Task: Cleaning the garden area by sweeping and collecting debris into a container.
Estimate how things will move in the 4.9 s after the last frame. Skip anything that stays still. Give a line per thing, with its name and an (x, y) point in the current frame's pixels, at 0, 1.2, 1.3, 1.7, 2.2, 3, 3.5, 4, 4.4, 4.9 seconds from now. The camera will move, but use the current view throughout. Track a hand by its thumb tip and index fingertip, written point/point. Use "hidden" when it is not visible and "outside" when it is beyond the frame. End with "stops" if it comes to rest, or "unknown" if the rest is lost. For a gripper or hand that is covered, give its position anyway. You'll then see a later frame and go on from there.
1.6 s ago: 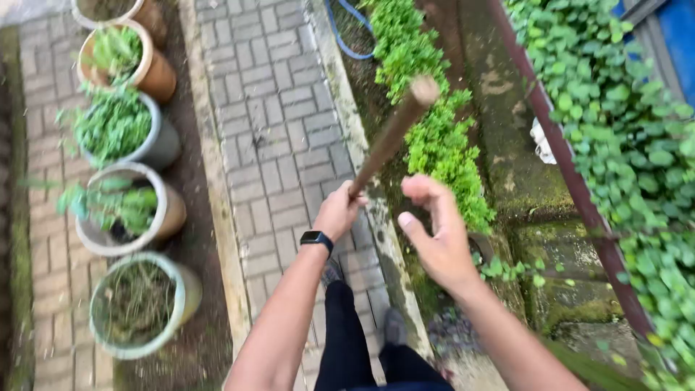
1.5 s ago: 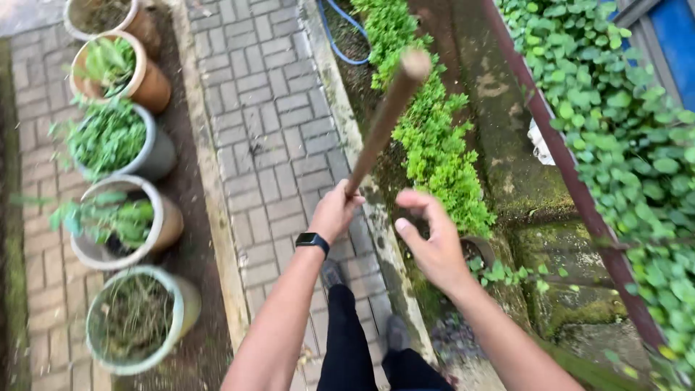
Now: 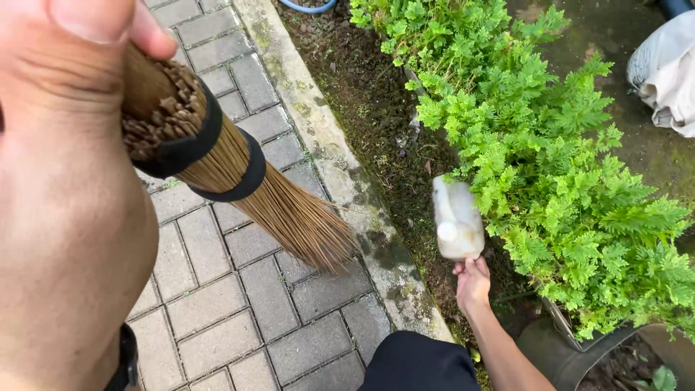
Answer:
wooden-handled stick broom: (201, 141) hidden outside outside hidden hidden hidden hidden hidden hidden
white cut plastic jug scoop: (458, 219) (382, 350) (386, 334) (545, 184) hidden outside outside hidden hidden hidden
right hand: (467, 255)/(465, 252) (411, 320)/(417, 324) (423, 313)/(427, 318) (658, 158)/(585, 196) unknown

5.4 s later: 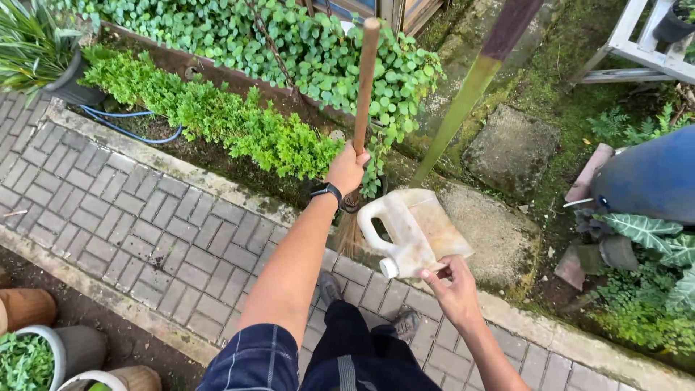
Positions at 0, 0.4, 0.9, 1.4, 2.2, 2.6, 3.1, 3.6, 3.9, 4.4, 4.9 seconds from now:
wooden-handled stick broom: (358, 141) (354, 143) (374, 139) (370, 152) (307, 178) stops
white cut plastic jug scoop: (413, 232) (412, 231) (395, 231) (397, 232) (430, 238) (474, 282) (621, 382) outside outside (561, 248) (519, 192)
left hand: (366, 152)/(360, 149) (357, 150)/(346, 150) (362, 151)/(353, 148) (357, 154)/(347, 150) (360, 213)/(359, 202) (412, 250)/(408, 235) (536, 348)/(547, 335) outside (671, 314)/(666, 292) (535, 257)/(525, 247) (497, 203)/(492, 193)
right hand: (422, 271)/(440, 265) (422, 273)/(441, 265) (401, 272)/(421, 268) (401, 272)/(418, 270) (402, 280)/(429, 279) (422, 318)/(449, 325) (542, 390)/outside outside outside (564, 276)/(573, 277) (519, 213)/(521, 214)

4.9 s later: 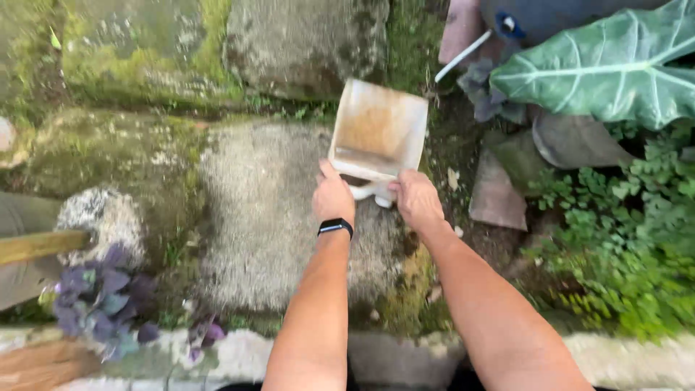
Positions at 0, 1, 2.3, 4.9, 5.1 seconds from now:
white cut plastic jug scoop: (377, 139) (430, 166) (445, 194) hidden hidden
left hand: (339, 181)/(320, 164) (395, 173)/(382, 172) (410, 203)/(395, 197) unknown
right hand: (393, 186)/(400, 188) (457, 172)/(455, 169) (469, 178)/(474, 170) unknown

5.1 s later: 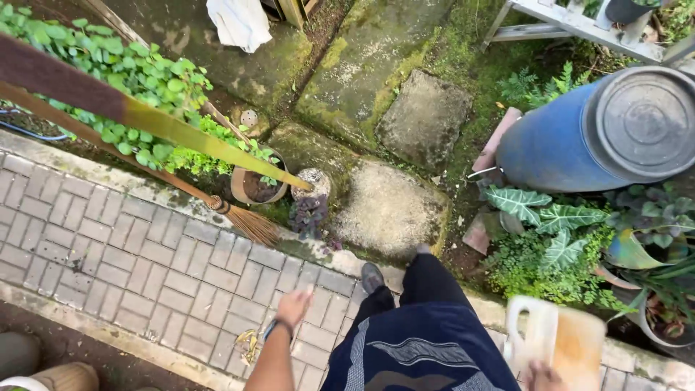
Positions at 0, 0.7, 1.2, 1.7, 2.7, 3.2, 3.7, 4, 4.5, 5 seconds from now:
white cut plastic jug scoop: hidden (403, 16) outside (374, 31) (415, 42) (425, 47) (407, 163) (413, 271) (377, 365) outside
left hand: (311, 294)/(308, 301) (365, 37)/(359, 28) outside (372, 13)/(366, 24) (429, 11)/(423, 25) (445, 18)/(437, 33) (426, 141)/(424, 145) (427, 245)/(426, 244) (397, 356)/(400, 347) outside

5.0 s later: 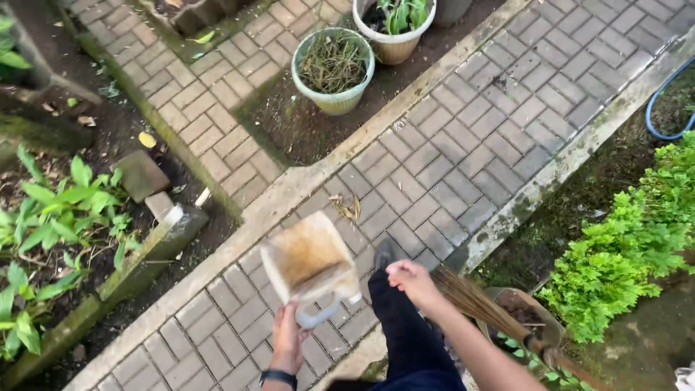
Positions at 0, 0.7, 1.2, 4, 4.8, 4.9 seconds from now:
white cut plastic jug scoop: (311, 267) (348, 161) (359, 122) outside outside outside
left hand: (293, 295)/(295, 292) (331, 170)/(329, 179) (344, 132)/(342, 137) outside outside outside
right hand: (392, 267)/(386, 268) (423, 183)/(422, 183) (401, 101)/(404, 95) outside outside outside

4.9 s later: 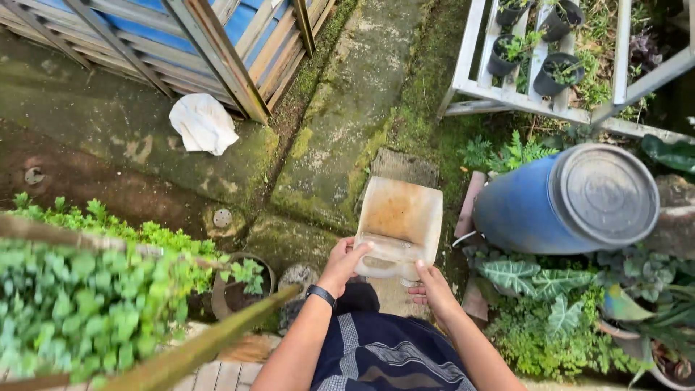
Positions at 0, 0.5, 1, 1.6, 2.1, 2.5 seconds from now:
white cut plastic jug scoop: (399, 226) (365, 196) (346, 121) outside (349, 9) (313, 81)
left hand: (370, 248)/(364, 243) (326, 203)/(328, 209) (310, 101)/(310, 116) outside outside (315, 50)/(322, 58)
right hand: (421, 267)/(415, 273) (396, 224)/(398, 219) (374, 162)/(380, 155) outside (322, 13)/(320, 30) (291, 79)/(289, 91)

